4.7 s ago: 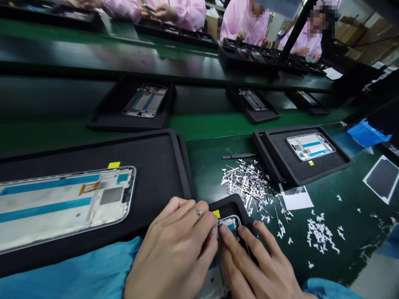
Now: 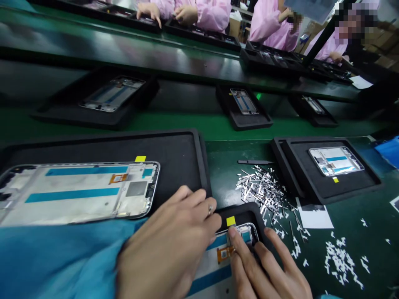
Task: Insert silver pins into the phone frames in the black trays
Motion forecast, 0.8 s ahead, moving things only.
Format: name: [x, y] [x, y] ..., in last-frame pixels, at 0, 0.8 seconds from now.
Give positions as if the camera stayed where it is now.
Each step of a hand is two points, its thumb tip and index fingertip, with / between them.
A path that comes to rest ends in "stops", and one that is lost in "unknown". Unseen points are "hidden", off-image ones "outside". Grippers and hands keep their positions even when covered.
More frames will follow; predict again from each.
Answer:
left hand: [206, 223]/[217, 228] [197, 230]/[219, 214]
right hand: [243, 274]/[232, 261] [231, 277]/[216, 275]

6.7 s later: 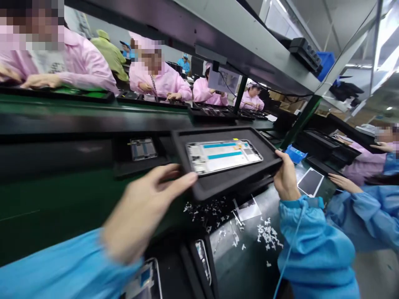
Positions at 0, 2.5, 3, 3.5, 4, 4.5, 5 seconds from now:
black foam tray with yellow-tabbed phone frame: [226, 158] [252, 160] stops

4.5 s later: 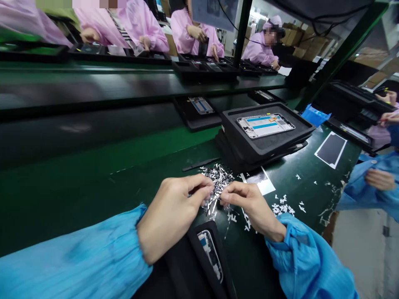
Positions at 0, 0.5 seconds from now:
left hand: [215, 185]/[214, 198] [217, 199]/[218, 211]

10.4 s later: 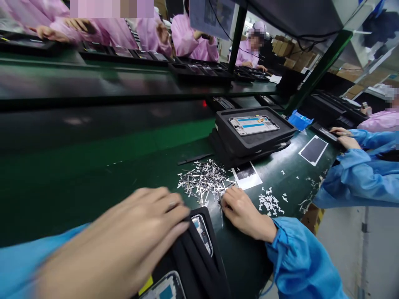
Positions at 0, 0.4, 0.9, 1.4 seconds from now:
small silver pin: [221, 203] [233, 195] [232, 200] [232, 211]
left hand: [173, 238]/[176, 217] [229, 195]/[231, 202] [228, 194]/[229, 213] [226, 206]/[228, 224]
right hand: [218, 206]/[222, 210] [234, 202]/[237, 192] [238, 200]/[236, 203] [234, 210]/[234, 219]

